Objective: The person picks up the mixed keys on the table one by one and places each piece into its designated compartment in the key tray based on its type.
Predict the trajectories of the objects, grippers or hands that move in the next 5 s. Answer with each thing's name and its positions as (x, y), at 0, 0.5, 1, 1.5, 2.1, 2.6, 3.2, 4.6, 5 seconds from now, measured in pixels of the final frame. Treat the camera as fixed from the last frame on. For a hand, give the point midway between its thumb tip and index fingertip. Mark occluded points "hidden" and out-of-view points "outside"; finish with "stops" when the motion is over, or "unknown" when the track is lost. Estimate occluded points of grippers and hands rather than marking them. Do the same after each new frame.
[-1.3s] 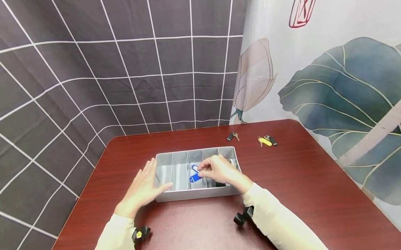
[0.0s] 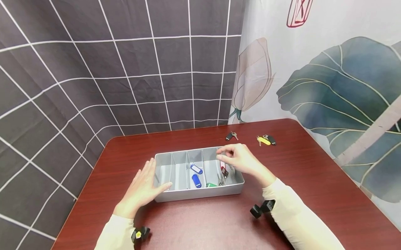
right hand: (220, 157) (247, 150) (271, 143) (279, 142) (280, 142) (279, 142) (277, 142) (281, 141) (281, 141)

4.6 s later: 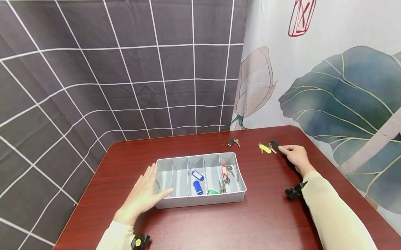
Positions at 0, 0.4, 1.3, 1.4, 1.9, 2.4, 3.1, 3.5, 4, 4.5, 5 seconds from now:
key with black tag: (274, 146) (274, 146) (259, 144) (257, 144) (241, 142) (219, 143) (189, 152) (183, 160) (181, 169) (181, 173) (182, 177)
right hand: (284, 148) (283, 147) (270, 147) (267, 147) (251, 143) (230, 143) (199, 152) (192, 160) (190, 167) (191, 170) (191, 173)

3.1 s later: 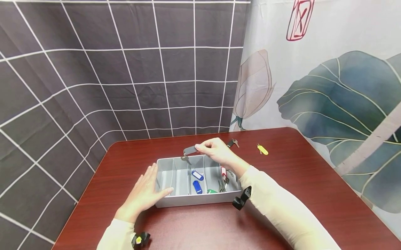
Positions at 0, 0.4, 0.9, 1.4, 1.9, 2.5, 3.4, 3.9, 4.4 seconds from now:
key with black tag: (189, 151) (184, 160) (181, 168) (181, 172) (182, 176) (183, 187) stops
right hand: (199, 152) (193, 159) (190, 167) (191, 169) (191, 173) (186, 172) (212, 155) (240, 148) (262, 148)

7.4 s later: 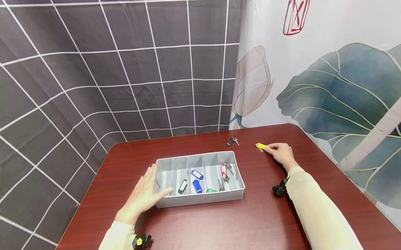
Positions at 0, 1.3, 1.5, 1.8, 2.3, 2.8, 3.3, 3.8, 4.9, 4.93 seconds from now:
key with yellow tag: (261, 147) (263, 145) (263, 146) (260, 145) (256, 141) (247, 138) (236, 140) (218, 149) (180, 156) (179, 156)
right hand: (270, 148) (272, 147) (272, 148) (269, 147) (265, 143) (257, 139) (246, 141) (228, 149) (189, 156) (188, 156)

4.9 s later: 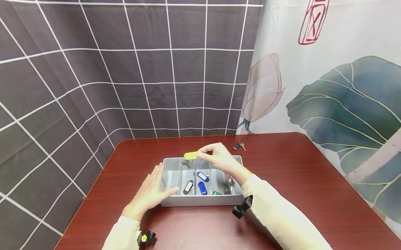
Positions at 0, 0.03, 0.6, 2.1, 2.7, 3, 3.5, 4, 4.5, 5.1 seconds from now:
key with yellow tag: (190, 156) (189, 156) (176, 158) (172, 176) (171, 177) (173, 185) stops
right hand: (199, 157) (198, 157) (183, 158) (178, 174) (175, 174) (175, 173) (180, 162) (213, 147) (241, 142) (252, 148)

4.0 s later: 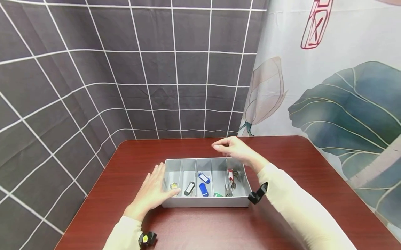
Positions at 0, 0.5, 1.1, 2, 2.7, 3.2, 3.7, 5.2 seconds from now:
key with black tag: (240, 148) (240, 148) (240, 148) (240, 148) (243, 148) (251, 154) (255, 164) (256, 169)
right hand: (215, 148) (243, 144) (253, 150) (249, 151) (253, 151) (261, 157) (265, 165) (259, 173)

